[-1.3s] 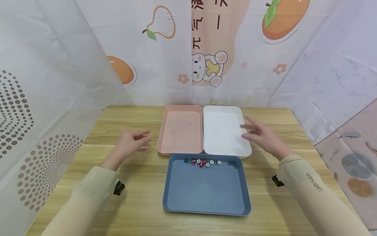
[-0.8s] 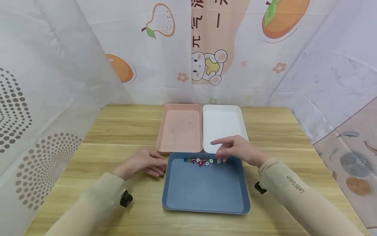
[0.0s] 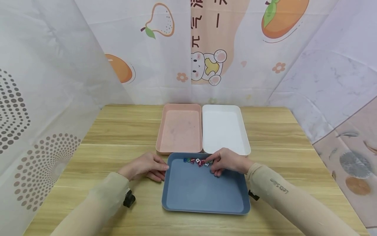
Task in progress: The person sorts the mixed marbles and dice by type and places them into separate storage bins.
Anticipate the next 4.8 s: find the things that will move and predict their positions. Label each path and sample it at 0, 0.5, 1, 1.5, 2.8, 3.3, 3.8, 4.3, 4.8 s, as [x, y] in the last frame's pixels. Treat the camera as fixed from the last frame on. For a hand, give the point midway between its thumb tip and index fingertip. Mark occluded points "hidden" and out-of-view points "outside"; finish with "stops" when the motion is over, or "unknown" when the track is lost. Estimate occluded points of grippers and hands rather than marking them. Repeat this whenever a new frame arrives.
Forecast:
white die: [206, 165] [206, 165] [208, 168] [209, 168] [220, 123] [219, 123] [221, 126] stops
right hand: [207, 167] [207, 168] [208, 171] [208, 172] [218, 125] [218, 125] [221, 129] [222, 129] [215, 138]

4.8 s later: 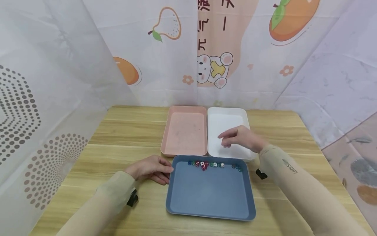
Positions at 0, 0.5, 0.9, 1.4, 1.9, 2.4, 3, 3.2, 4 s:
red die: [204, 168] [204, 168] [204, 168] [204, 168] [205, 169] [205, 171] [214, 147] [220, 138] [229, 133]
right hand: [220, 142] [208, 161] [205, 168] [203, 170] [205, 172] [204, 175] [213, 150] [220, 141] [228, 135]

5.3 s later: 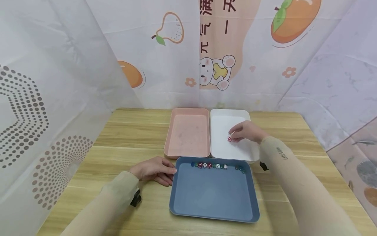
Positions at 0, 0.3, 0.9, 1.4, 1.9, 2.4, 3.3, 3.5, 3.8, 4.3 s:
white die: [205, 165] [205, 165] [205, 165] [205, 165] [205, 166] [207, 167] [209, 164] [212, 156] [223, 139] [233, 135]
right hand: [230, 136] [224, 140] [208, 158] [205, 168] [204, 169] [206, 171] [208, 167] [211, 158] [223, 142] [233, 137]

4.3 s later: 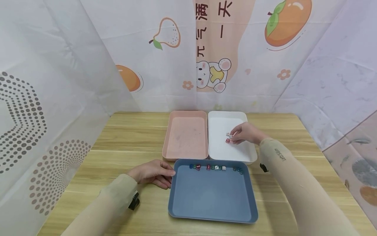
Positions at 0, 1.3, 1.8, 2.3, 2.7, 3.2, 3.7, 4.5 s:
green glass marble: [195, 167] [195, 167] [195, 167] [195, 167] [195, 167] [195, 168] [190, 145] [189, 140]
left hand: [173, 177] [172, 165] [189, 163] [194, 168] [194, 171] [193, 169] [189, 147] [188, 141]
right hand: [231, 139] [236, 138] [246, 155] [249, 166] [249, 171] [247, 177] stops

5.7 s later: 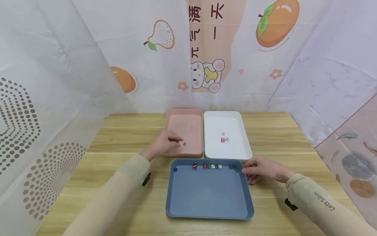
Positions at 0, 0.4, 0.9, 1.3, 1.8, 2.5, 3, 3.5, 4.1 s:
blue glass marble: [176, 170] [176, 170] [175, 170] [175, 170] [173, 168] [179, 145] [182, 123] [180, 120] hidden
left hand: [180, 144] [178, 163] [177, 170] [176, 173] [173, 172] [178, 147] [181, 125] [179, 121] [178, 122]

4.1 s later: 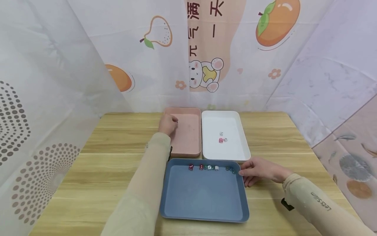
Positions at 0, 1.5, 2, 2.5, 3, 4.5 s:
green glass marble: [206, 167] [206, 167] [206, 167] [206, 167] [206, 167] [206, 158]
left hand: [176, 122] [174, 125] [196, 156] [204, 169] [204, 170] [204, 160]

